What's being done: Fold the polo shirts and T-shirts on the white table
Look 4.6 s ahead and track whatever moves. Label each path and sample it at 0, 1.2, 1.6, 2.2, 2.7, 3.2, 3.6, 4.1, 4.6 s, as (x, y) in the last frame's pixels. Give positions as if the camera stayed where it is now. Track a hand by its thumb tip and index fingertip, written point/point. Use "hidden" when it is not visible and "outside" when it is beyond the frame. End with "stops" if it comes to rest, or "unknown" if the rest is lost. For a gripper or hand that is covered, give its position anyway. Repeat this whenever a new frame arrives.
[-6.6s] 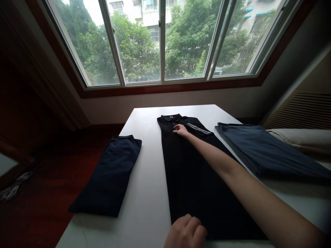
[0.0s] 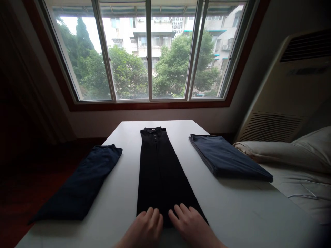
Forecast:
black polo shirt with striped sleeves: (161, 172) hidden (163, 211) (158, 182) (158, 174) (177, 131) (206, 101) (240, 121) (252, 107)

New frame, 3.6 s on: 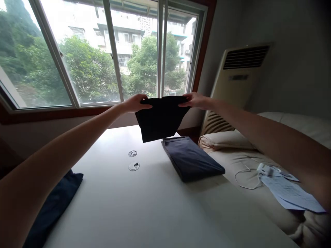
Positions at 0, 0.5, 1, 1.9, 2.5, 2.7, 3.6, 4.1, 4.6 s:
black polo shirt with striped sleeves: (161, 118) (195, 134) (202, 120) (196, 158) (184, 157) stops
navy button-up collared shirt: (54, 203) (54, 203) (54, 203) (54, 203) (54, 203) (54, 203) outside (28, 230) (103, 179)
left hand: (152, 108)/(146, 106) (180, 109)/(172, 110) (193, 125)/(190, 119) (181, 183)/(178, 169) (182, 194)/(178, 181) (181, 194)/(177, 180) (62, 196)/(54, 192) (94, 184)/(93, 183) (131, 156)/(130, 155)
right hand: (177, 107)/(177, 103) (202, 108)/(201, 105) unknown

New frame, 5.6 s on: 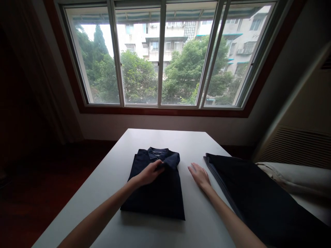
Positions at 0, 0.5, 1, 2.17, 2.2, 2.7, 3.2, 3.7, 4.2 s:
navy button-up collared shirt: (155, 185) (161, 207) hidden (154, 203) (155, 201) (170, 201) (171, 201) (170, 203) (168, 191)
plain black folded T-shirt: hidden hidden hidden (135, 161) (135, 161) (135, 181) (118, 185) (93, 190) (104, 188)
left hand: (163, 169)/(166, 166) outside unknown
right hand: (190, 168)/(191, 165) (183, 188)/(177, 180) outside/(169, 223) (176, 168)/(174, 160) (178, 168)/(175, 160) (196, 174)/(193, 166) (195, 173)/(193, 166) (189, 170)/(190, 163) (179, 161)/(180, 156)

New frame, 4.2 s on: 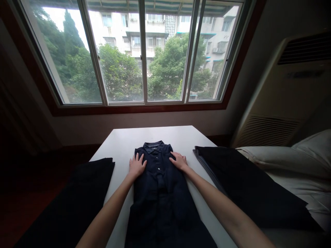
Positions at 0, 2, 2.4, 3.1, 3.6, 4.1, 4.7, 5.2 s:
navy button-up collared shirt: (161, 192) (161, 197) (162, 200) (160, 193) (162, 196) (162, 196) (164, 219) (168, 230)
left hand: (146, 161)/(143, 154) (120, 170)/(119, 171) (146, 178)/(143, 169) unknown
right hand: (170, 158)/(170, 152) (191, 160)/(187, 159) (174, 174)/(172, 165) (202, 155)/(204, 152) (200, 150)/(201, 143) outside outside outside/(187, 241)

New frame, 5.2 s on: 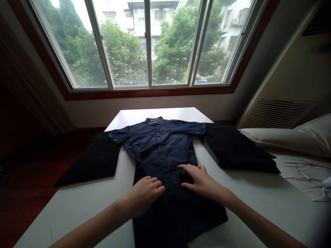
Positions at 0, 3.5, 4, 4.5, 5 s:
navy button-up collared shirt: (165, 169) (162, 162) (162, 162) (163, 160) (164, 159)
left hand: (151, 197)/(162, 196) (121, 181)/(126, 175) (139, 162)/(138, 152) (115, 133)/(109, 134) (110, 135)/(111, 132)
right hand: (184, 184)/(178, 169) (212, 174)/(209, 174) (172, 152)/(171, 146) stops

